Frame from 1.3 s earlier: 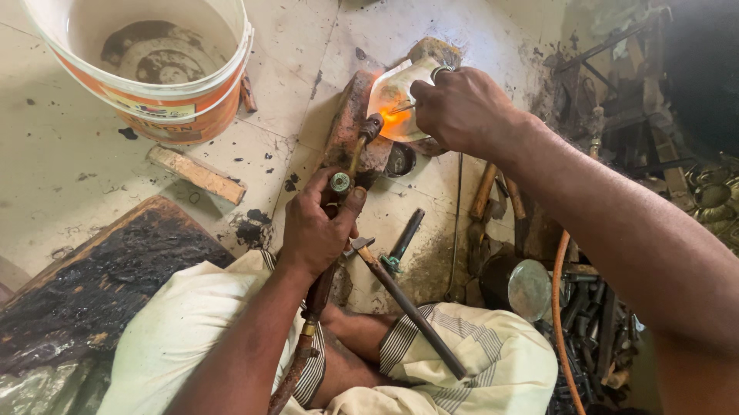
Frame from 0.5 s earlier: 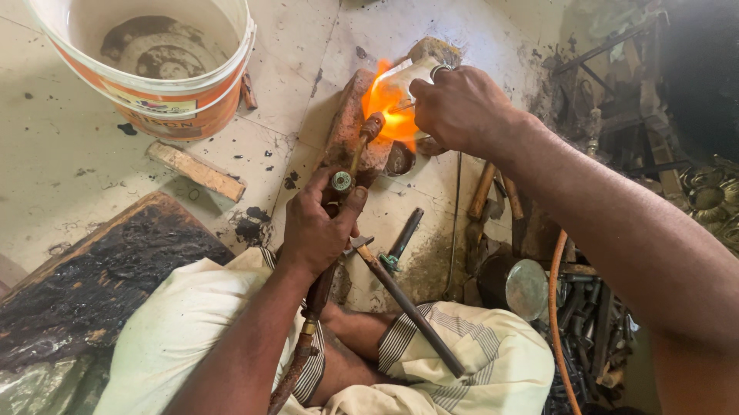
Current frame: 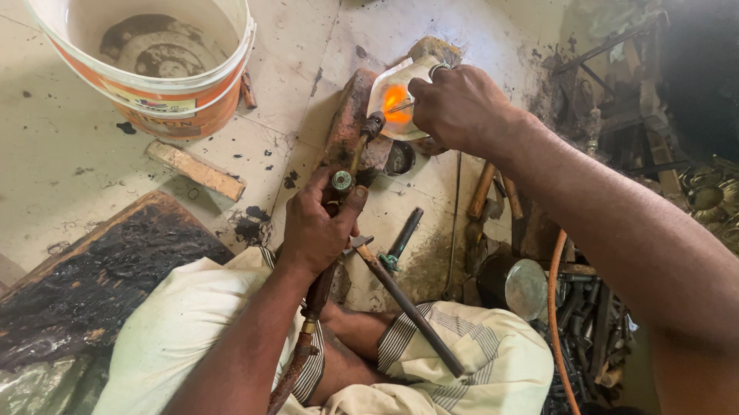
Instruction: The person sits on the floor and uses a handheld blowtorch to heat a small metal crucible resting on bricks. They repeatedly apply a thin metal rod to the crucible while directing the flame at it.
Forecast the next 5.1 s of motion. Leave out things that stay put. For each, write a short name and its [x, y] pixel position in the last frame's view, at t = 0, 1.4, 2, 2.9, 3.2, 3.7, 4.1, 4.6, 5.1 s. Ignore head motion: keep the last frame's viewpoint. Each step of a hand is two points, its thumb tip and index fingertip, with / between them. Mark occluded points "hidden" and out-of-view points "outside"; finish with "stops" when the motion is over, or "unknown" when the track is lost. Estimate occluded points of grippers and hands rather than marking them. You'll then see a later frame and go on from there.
metal tweezers: [409, 106] [412, 103] [417, 109] [424, 118] [426, 108] [425, 100] [419, 101] [416, 101] [408, 102]
left hand: [367, 190]/[352, 178] [362, 187]/[348, 177] [351, 184]/[349, 178] [352, 185]/[348, 184] [354, 184]/[350, 186] stops
right hand: [420, 116]/[437, 116] [434, 91]/[433, 108] [468, 145]/[461, 136] [436, 131]/[438, 121] [440, 113]/[441, 114] [436, 95]/[452, 110] [434, 89]/[445, 101] [436, 91]/[444, 105] [429, 97]/[436, 101]

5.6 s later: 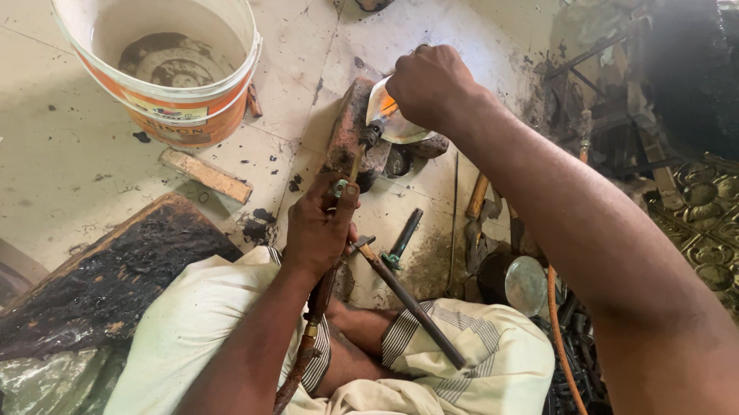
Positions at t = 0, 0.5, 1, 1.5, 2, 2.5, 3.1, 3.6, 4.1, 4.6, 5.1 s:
gas blowtorch with brass neck: [343, 198] [339, 198] [341, 197] [344, 198] [345, 198] [342, 199] [345, 207] [353, 216] [349, 215] stops
metal tweezers: [391, 105] [384, 98] [396, 97] [397, 100] [381, 116] [391, 124] [511, 254] [546, 294] [534, 281] stops
left hand: [357, 188]/[350, 182] [356, 187]/[351, 186] [359, 188]/[351, 183] [359, 189]/[350, 181] [360, 188]/[353, 184] [358, 188]/[347, 181] [355, 198]/[353, 197] [368, 209]/[353, 189] [363, 198]/[351, 203] [357, 191]/[342, 202] [358, 191]/[342, 205]
right hand: [408, 84]/[415, 97] [410, 75]/[403, 74] [435, 81]/[431, 85] [431, 77]/[423, 89] [398, 89]/[406, 101] [414, 113]/[421, 114] [460, 255]/[462, 240] [434, 267]/[440, 259] [445, 257]/[453, 252] [457, 249]/[454, 254] [456, 251]/[452, 256]

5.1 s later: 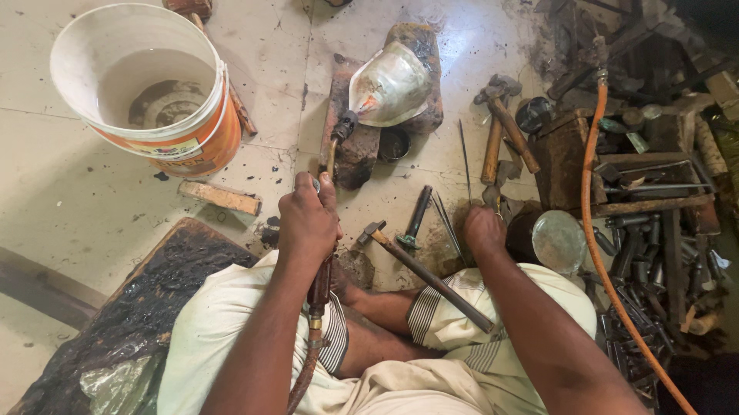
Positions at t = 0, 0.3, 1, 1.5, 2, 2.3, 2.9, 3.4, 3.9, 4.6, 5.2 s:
long thin metal rod: [468, 181] [468, 181] [472, 182] [452, 175] [415, 150] stops
left hand: [330, 175]/[322, 192] [330, 174]/[323, 192] [337, 176]/[331, 186] [334, 176]/[329, 188] [333, 178]/[332, 185] stops
right hand: [475, 215]/[473, 221] [474, 214]/[472, 219] [474, 211]/[484, 211] [466, 205]/[468, 192] [450, 207]/[447, 188] stops

